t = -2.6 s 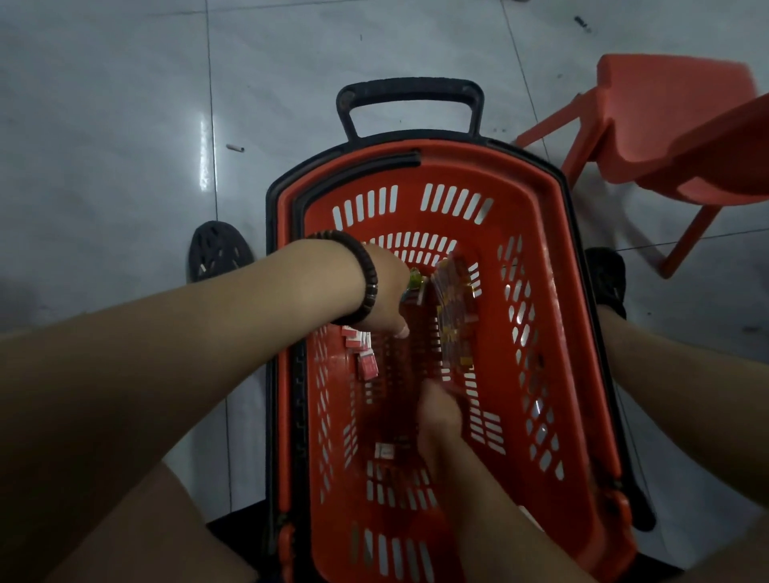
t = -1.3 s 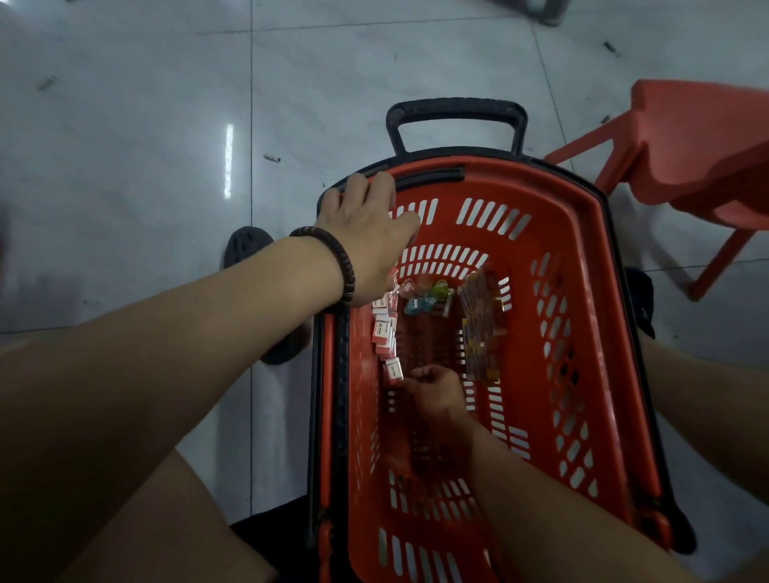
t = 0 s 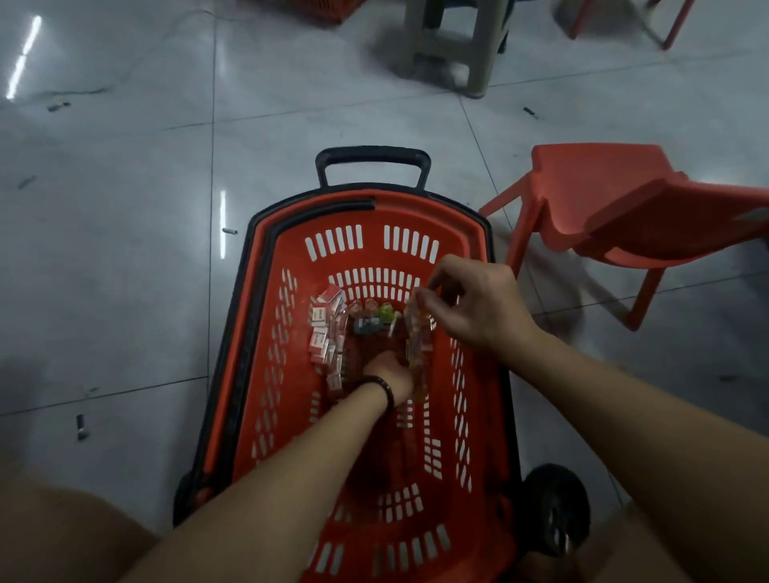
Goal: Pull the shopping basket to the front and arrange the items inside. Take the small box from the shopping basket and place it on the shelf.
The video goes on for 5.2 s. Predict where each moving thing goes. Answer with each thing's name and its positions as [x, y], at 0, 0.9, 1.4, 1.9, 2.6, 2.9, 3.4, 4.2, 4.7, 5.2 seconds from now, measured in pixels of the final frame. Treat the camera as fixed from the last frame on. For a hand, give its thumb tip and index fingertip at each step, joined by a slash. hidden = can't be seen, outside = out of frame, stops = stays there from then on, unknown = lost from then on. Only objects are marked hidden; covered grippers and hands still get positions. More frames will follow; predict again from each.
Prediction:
red shopping basket with black handle: [367, 385] [384, 346] [380, 308] [380, 308] hidden hidden hidden hidden hidden hidden
left hand: [423, 366]/[412, 378] [433, 367]/[419, 370] [394, 296]/[409, 279] unknown
right hand: [423, 291]/[432, 284] [426, 251]/[434, 247] [434, 182]/[434, 183] unknown

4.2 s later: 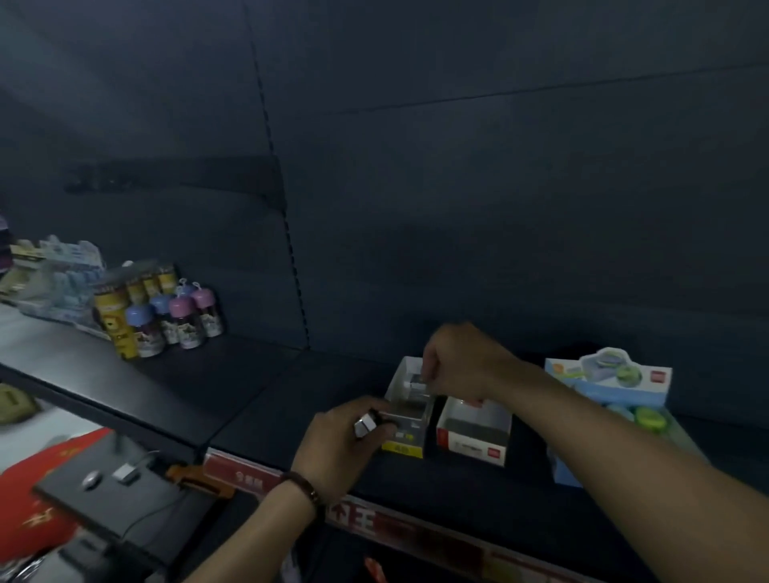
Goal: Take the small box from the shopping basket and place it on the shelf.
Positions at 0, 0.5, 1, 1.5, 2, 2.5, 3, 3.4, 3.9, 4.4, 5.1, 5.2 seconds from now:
small grey and yellow eraser box: [417, 387] [412, 386] [407, 384] [401, 383] hidden hidden hidden hidden hidden hidden hidden hidden
small grey and yellow eraser box: [368, 423] [364, 416] [366, 417] [347, 376] [379, 338] [381, 337] [388, 357] [392, 373] [398, 392] hidden hidden hidden
small grey and yellow eraser box: [362, 428] [360, 422] [364, 424] [370, 387] [376, 349] [378, 368] [367, 403] [372, 405] [371, 376] [401, 376] hidden hidden
left hand: [393, 426]/[399, 414] [392, 420]/[396, 415] [395, 427]/[382, 397] [356, 381]/[364, 358] [385, 352]/[381, 340] [368, 351]/[375, 350] [368, 394]/[367, 385] [375, 398]/[374, 386] [359, 369]/[360, 368] [390, 397]/[379, 382] [390, 442]/[381, 424] [391, 442]/[382, 422]
right hand: [427, 386]/[426, 380] [418, 398]/[420, 395] [420, 407]/[412, 410] [393, 344]/[387, 345] [386, 362]/[388, 344] [386, 355]/[394, 343] [418, 410]/[406, 404] [407, 403]/[398, 404] [391, 354]/[387, 349] [413, 384]/[407, 370] [414, 409]/[404, 415] [412, 407]/[401, 413]

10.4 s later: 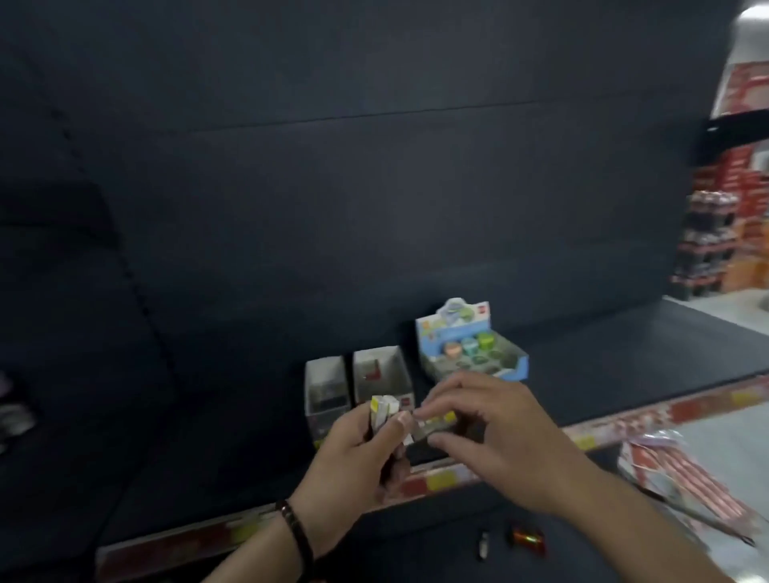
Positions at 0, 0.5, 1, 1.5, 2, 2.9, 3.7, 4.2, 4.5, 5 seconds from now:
small grey and yellow eraser box: [433, 423] [331, 375] [316, 390] [316, 393] hidden hidden hidden hidden hidden hidden
small grey and yellow eraser box: [390, 415] [289, 400] [289, 407] [288, 406] [286, 403] [315, 350] [321, 376] [325, 393] [325, 393] hidden
small grey and yellow eraser box: [379, 415] [280, 409] [282, 416] [282, 416] [282, 412] [299, 363] [292, 404] [283, 384] [300, 349] [327, 384]
left hand: [408, 413]/[400, 440] [308, 398]/[295, 409] [303, 401]/[304, 417] [303, 403]/[305, 419] [301, 400]/[301, 417] [309, 374]/[301, 366] [311, 401]/[306, 405] [283, 382]/[287, 393] [296, 361]/[298, 342] [331, 430]/[318, 403]
right hand: [430, 438]/[418, 421] [338, 378]/[346, 374] [340, 398]/[341, 389] [333, 392]/[331, 388] [335, 393]/[336, 397] [317, 352]/[315, 348] [329, 386]/[332, 387] [318, 347]/[306, 349] [310, 351]/[290, 336] [333, 386]/[333, 381]

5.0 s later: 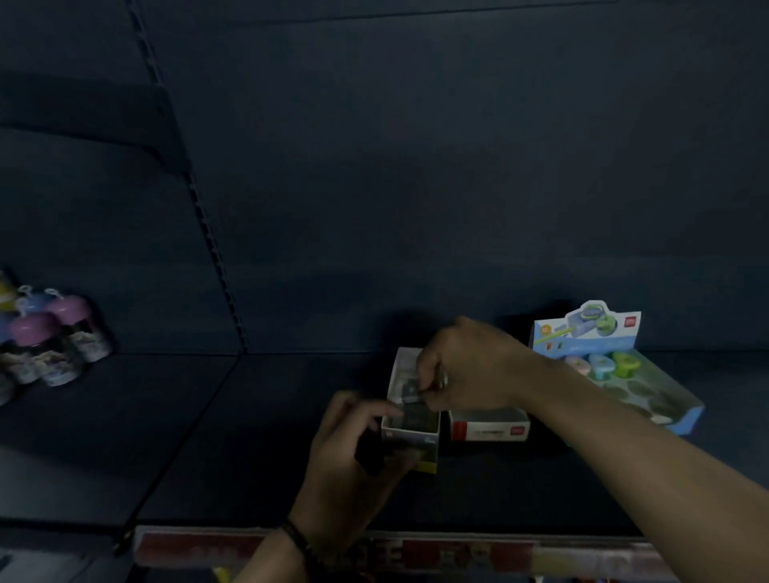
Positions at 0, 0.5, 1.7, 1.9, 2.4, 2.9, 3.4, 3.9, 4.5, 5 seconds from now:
right hand: [423, 398]/[423, 390] [420, 403]/[416, 412] unknown

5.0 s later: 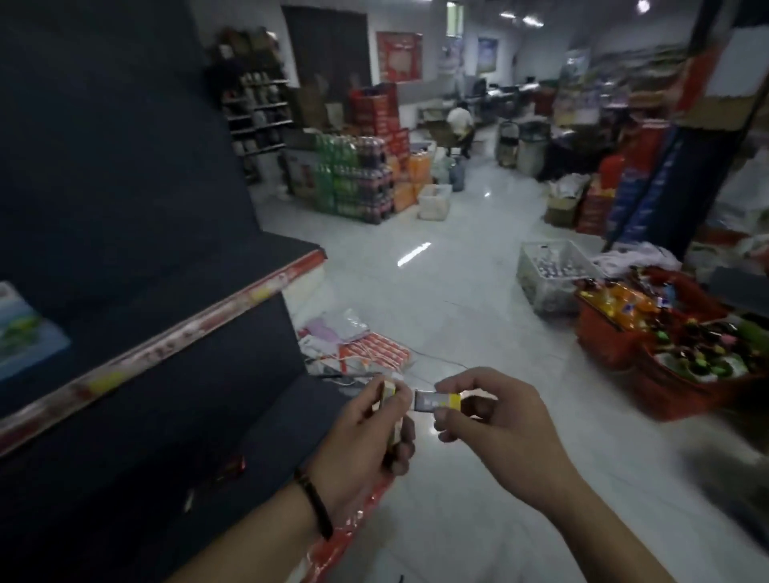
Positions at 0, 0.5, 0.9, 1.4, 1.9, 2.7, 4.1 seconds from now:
small grey and yellow eraser box: [435, 402] outside outside outside hidden hidden hidden
small grey and yellow eraser box: [396, 414] outside outside outside outside outside outside
small grey and yellow eraser box: [387, 403] outside outside outside outside hidden outside
left hand: [411, 391]/[415, 405] outside outside outside outside outside outside
right hand: [439, 410]/[443, 399] outside outside outside outside outside outside

